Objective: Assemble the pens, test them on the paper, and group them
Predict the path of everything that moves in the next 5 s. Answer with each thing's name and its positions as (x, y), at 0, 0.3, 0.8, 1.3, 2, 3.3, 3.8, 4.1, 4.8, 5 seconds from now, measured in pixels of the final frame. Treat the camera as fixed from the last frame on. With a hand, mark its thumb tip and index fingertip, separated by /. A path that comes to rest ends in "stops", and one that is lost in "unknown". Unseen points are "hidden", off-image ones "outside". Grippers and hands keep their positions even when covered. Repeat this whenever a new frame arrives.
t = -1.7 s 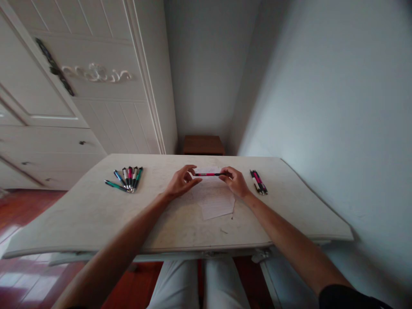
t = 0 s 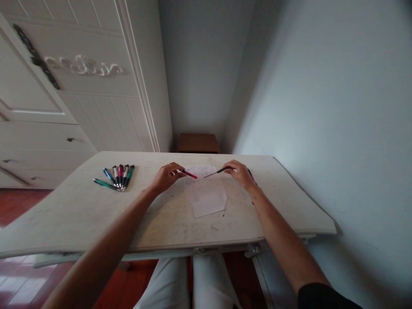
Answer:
left hand: (187, 173)/(185, 172) (186, 170)/(183, 170) (186, 172)/(185, 170) (183, 179)/(186, 175) (186, 177)/(188, 175) (199, 175)/(200, 178) (198, 174)/(199, 177) stops
right hand: (224, 169)/(222, 169) (225, 167)/(223, 166) (227, 169)/(226, 167) (227, 174)/(225, 173) (234, 167)/(232, 167) (235, 166)/(231, 159) (230, 167)/(225, 160) (229, 167)/(226, 161) (222, 168)/(222, 161) (211, 177)/(210, 175)

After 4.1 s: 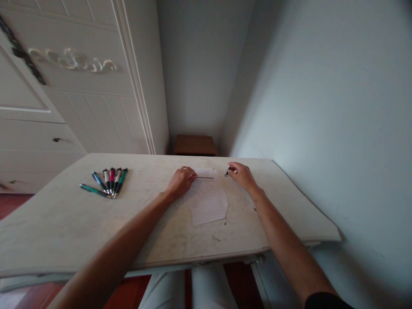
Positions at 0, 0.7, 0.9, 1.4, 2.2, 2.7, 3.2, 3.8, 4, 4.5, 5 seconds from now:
left hand: (196, 176)/(197, 179) (196, 176)/(198, 179) (197, 177)/(198, 179) (194, 175)/(195, 177) (170, 165)/(163, 172) (181, 165)/(172, 178) (195, 181)/(197, 174) (207, 188)/(208, 188) (208, 188)/(208, 187) (204, 183)/(205, 184) (194, 176)/(198, 175)
right hand: (229, 171)/(226, 164) (223, 172)/(223, 164) (212, 182)/(210, 179) (224, 179)/(222, 179) (237, 165)/(244, 177) (233, 165)/(243, 178) (219, 178)/(221, 180) (213, 185)/(211, 185) stops

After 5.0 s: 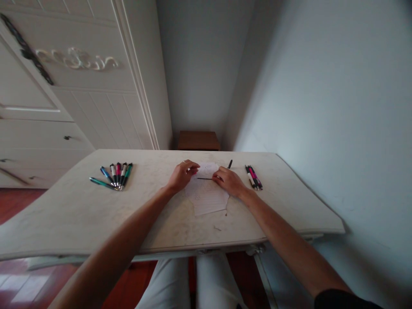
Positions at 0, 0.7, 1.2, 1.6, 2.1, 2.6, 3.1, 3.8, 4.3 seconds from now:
thin ink refill: (205, 179) (205, 179) (206, 178) (213, 166) (215, 161) (208, 167) (209, 169) stops
left hand: (196, 169)/(199, 168) (196, 170)/(198, 169) (192, 167)/(191, 165) (193, 165)/(193, 166) (193, 165)/(193, 165) (195, 170)/(195, 168) (195, 171)/(197, 169) (197, 171)/(197, 168) (197, 173)/(198, 172)
right hand: (213, 178)/(212, 179) (212, 177)/(213, 178) (213, 177)/(214, 178) (218, 169)/(216, 172) (221, 167)/(221, 169) (218, 170)/(216, 170) stops

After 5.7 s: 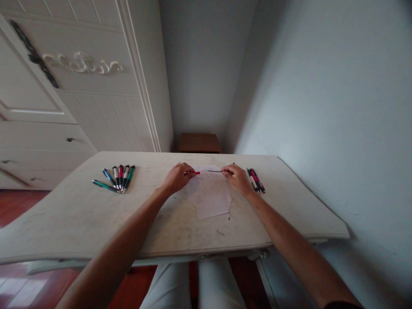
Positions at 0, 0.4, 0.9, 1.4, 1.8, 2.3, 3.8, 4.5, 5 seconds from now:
left hand: (195, 173)/(195, 174) (198, 174)/(198, 175) (198, 176)/(199, 176) (201, 177)/(201, 178) (202, 178)/(203, 178) (202, 176)/(202, 174) (202, 176)/(202, 173) (201, 176)/(202, 176) (201, 177)/(203, 177)
right hand: (224, 172)/(220, 173) (224, 172)/(220, 174) (222, 173)/(218, 175) (217, 176)/(214, 174) (218, 174)/(218, 171) (216, 175)/(216, 172) (229, 177)/(228, 178) (224, 174)/(223, 176) (222, 175)/(221, 177)

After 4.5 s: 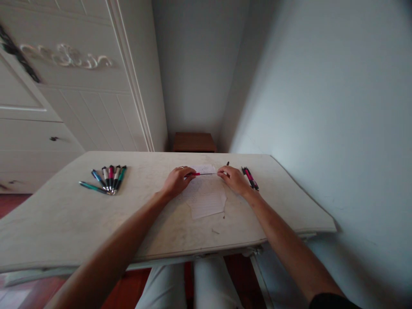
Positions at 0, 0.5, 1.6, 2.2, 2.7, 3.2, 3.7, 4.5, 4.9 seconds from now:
black pen grip section: (228, 164) (228, 164) (228, 164) (227, 167) (222, 166) (219, 168) (212, 172) (208, 175) (208, 174)
right hand: (218, 174)/(217, 175) (217, 175)/(215, 177) (232, 162)/(230, 157) (229, 167)/(227, 164) (226, 165)/(227, 164) (223, 168)/(223, 167) (216, 173)/(217, 171) (212, 175)/(212, 176) (213, 172)/(213, 175)

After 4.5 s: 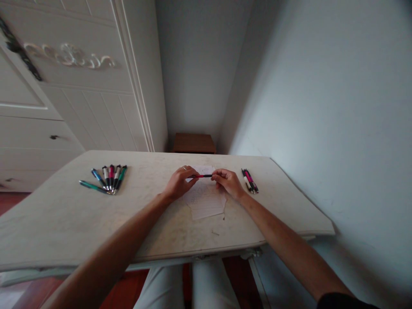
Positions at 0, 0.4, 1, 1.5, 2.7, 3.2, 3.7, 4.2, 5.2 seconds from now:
black pen grip section: (209, 176) (209, 175) (211, 173) (210, 174) (213, 171) stops
left hand: (198, 178)/(200, 178) (201, 178)/(199, 176) (203, 176)/(202, 178) (203, 177)/(201, 178) (201, 176)/(198, 172) (200, 175)/(199, 174) (196, 169)/(194, 177) (196, 167)/(195, 178) (201, 175)/(199, 166)
right hand: (212, 176)/(213, 177) (214, 173)/(214, 177) (215, 172)/(215, 172) (215, 174)/(215, 175) (219, 168)/(218, 173) stops

